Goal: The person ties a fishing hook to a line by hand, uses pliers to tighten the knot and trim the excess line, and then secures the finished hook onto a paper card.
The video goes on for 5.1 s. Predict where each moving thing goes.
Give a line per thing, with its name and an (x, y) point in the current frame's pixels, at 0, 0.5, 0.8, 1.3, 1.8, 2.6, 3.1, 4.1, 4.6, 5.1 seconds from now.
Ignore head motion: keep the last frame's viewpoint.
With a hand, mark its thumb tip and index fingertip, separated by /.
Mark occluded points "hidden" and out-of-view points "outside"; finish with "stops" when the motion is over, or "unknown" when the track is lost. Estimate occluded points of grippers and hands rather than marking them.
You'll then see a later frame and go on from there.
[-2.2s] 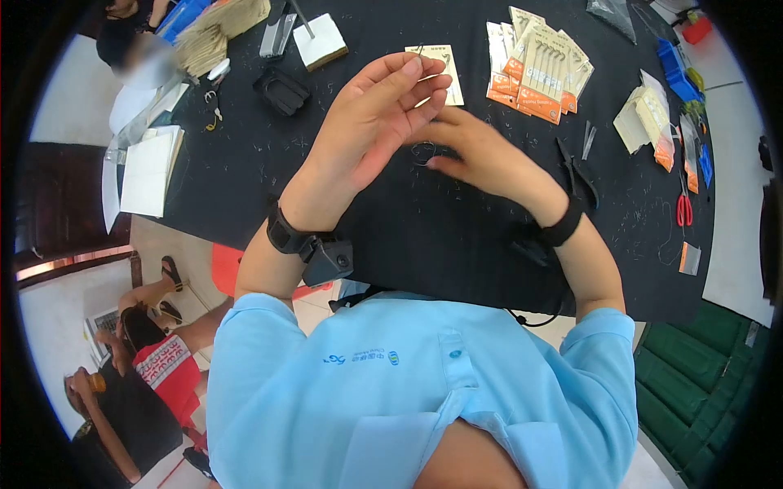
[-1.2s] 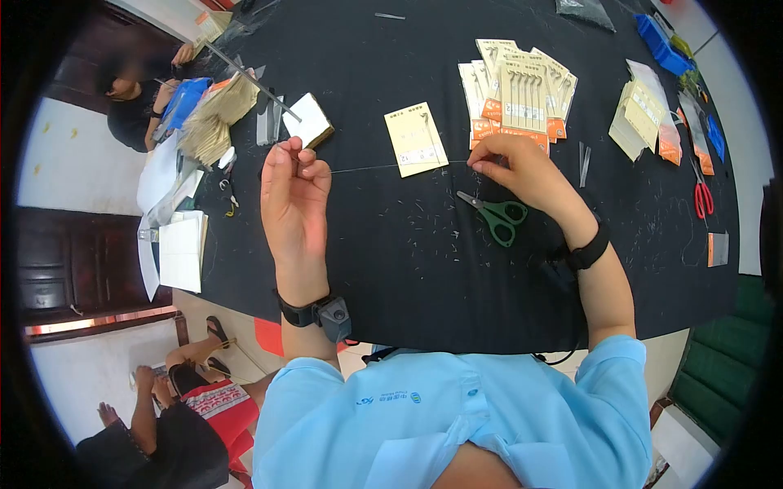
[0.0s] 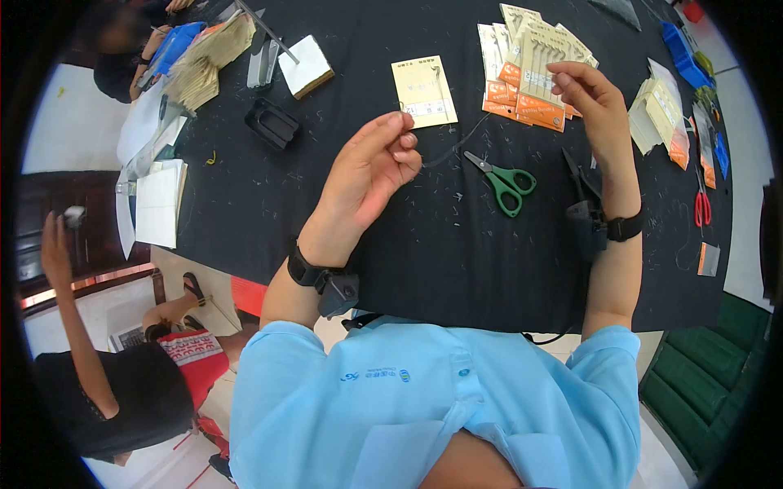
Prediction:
fishing hook with tied line: (406, 115) (456, 153) (459, 161) (456, 155) (450, 146) (460, 142) (461, 140) (469, 123) (466, 135) (461, 131)
left hand: (389, 117)/(405, 116) (439, 157)/(454, 158) (442, 161)/(456, 163) (442, 156)/(456, 163) (440, 156)/(457, 161) (448, 162)/(458, 170) (449, 164)/(455, 169) (452, 127)/(453, 114) (453, 137)/(454, 129) (448, 134)/(452, 125)
right hand: (557, 80)/(549, 73) (469, 148)/(469, 115) (472, 156)/(467, 123) (466, 149)/(465, 124) (457, 148)/(450, 148) (469, 138)/(458, 137) (472, 131)/(462, 136) (486, 121)/(470, 125) (481, 133)/(461, 139) (480, 138)/(459, 145)

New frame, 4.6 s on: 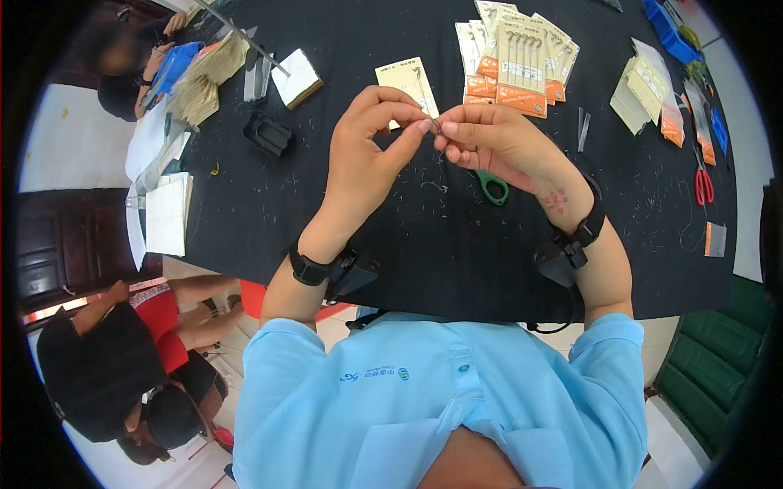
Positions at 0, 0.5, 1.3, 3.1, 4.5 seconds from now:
fishing hook with tied line: (436, 125) (431, 122) (429, 125) (427, 126) (451, 98)
left hand: (423, 127)/(423, 120) (418, 125)/(423, 118) (417, 132)/(413, 128) (414, 130)/(413, 128) (396, 74)/(387, 52)
right hand: (449, 121)/(434, 130) (449, 126)/(431, 135) (441, 129)/(436, 131) (436, 137)/(438, 134) (461, 104)/(460, 108)

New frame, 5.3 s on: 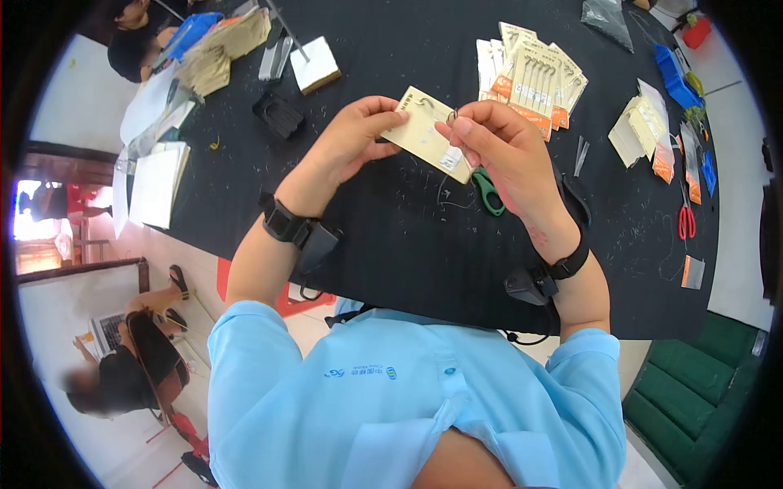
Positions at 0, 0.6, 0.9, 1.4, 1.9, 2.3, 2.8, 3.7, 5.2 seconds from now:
cream paper hook card: (433, 134) (437, 152) (435, 153) (433, 154) (424, 153) (423, 151) (422, 154) (421, 154) (394, 133)
fishing hook with tied line: (451, 117) (437, 129) (435, 131) (434, 132) (431, 133) (430, 134) (426, 135) (426, 135) (383, 110)
left hand: (406, 111)/(408, 111) (409, 139)/(418, 139) (409, 140)/(418, 140) (409, 138)/(413, 141) (410, 142)/(410, 139) (410, 140)/(410, 136) (410, 141)/(411, 134) (414, 143)/(414, 138) (392, 127)/(380, 103)
right hand: (462, 128)/(451, 125) (446, 131)/(435, 130) (444, 131)/(435, 131) (444, 133)/(433, 131) (441, 136)/(430, 134) (439, 140)/(429, 136) (436, 139)/(430, 138) (430, 144)/(438, 147) (451, 147)/(458, 140)

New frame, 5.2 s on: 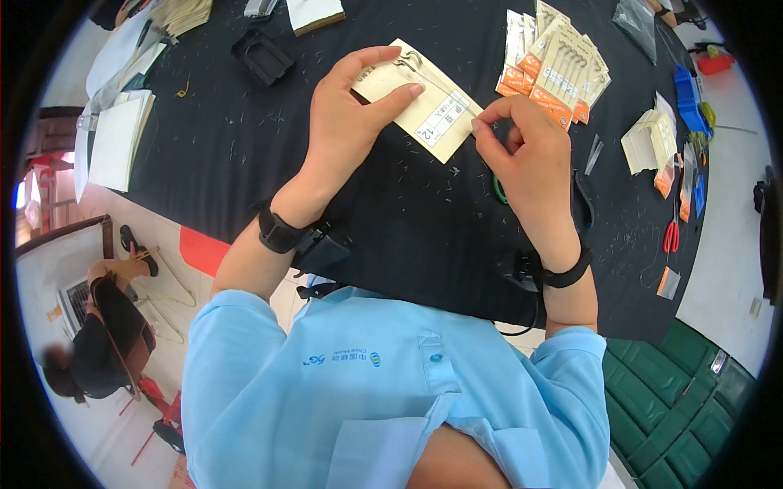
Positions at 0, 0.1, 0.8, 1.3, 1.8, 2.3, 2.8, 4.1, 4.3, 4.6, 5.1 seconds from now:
cream paper hook card: (416, 98) (414, 94) (405, 83) (407, 84) (411, 86) (428, 116) (436, 154) (425, 41) stops
fishing hook with tied line: (406, 66) (400, 61) (385, 49) (386, 50) (391, 54) (420, 79) (444, 122) (434, 27) stops
left hand: (414, 89)/(400, 57) (411, 85)/(395, 51) (396, 71)/(382, 35) (396, 72)/(382, 36) (398, 73)/(386, 40) (419, 96)/(419, 58) (446, 146)/(458, 98) outside outside stops
right hand: (483, 127)/(494, 121) (484, 129)/(495, 124) (472, 122)/(468, 115) (476, 118)/(463, 111) (479, 118)/(464, 110) (461, 139)/(450, 131) (465, 136)/(454, 129) (629, 142)/(606, 129) (635, 181)/(622, 171) (644, 191)/(633, 188) unknown

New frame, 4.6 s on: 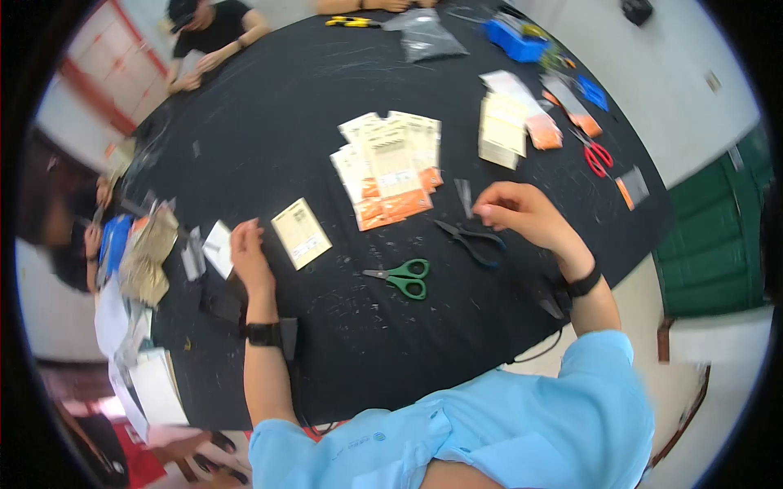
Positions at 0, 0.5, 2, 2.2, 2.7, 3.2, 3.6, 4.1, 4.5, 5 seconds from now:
loose thin fishing line: hidden hidden (328, 71) (315, 46) (325, 98) (341, 177) (362, 260) (357, 273) (331, 259) (326, 268)
left hand: (254, 226)/(256, 222) (254, 224)/(258, 222) (257, 221)/(259, 223) (256, 221)/(259, 223) (252, 221)/(254, 219) (318, 325)/(360, 304) (343, 356)/(353, 345) (305, 297)/(315, 285) (308, 277)/(311, 261) (316, 279)/(318, 267)
right hand: (482, 211)/(479, 214) (375, 42)/(389, 42) (333, 67)/(331, 67) (322, 39)/(317, 40) (265, 25)/(251, 28) (294, 212)/(270, 204) (396, 109)/(379, 99) (393, 170)/(380, 164) (348, 228)/(334, 232) (335, 260)/(331, 256)

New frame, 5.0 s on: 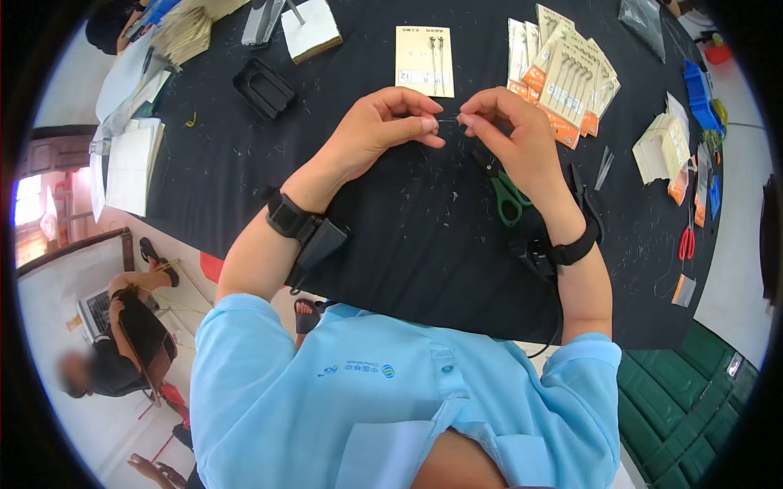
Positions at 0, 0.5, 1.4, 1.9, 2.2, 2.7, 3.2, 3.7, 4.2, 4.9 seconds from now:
left hand: (427, 122)/(436, 111) (433, 129)/(440, 117) (436, 136)/(439, 126) (437, 137)/(443, 132) (437, 138)/(443, 134) (433, 125)/(440, 122) (435, 125)/(443, 122) (436, 133)/(444, 131) stops
right hand: (471, 118)/(467, 110) (466, 120)/(458, 97) (464, 124)/(460, 96) (460, 128)/(456, 100) (460, 130)/(455, 100) (466, 123)/(462, 97) (459, 129)/(457, 119) (459, 127)/(457, 122) (469, 123)/(466, 115) (467, 133)/(466, 128)

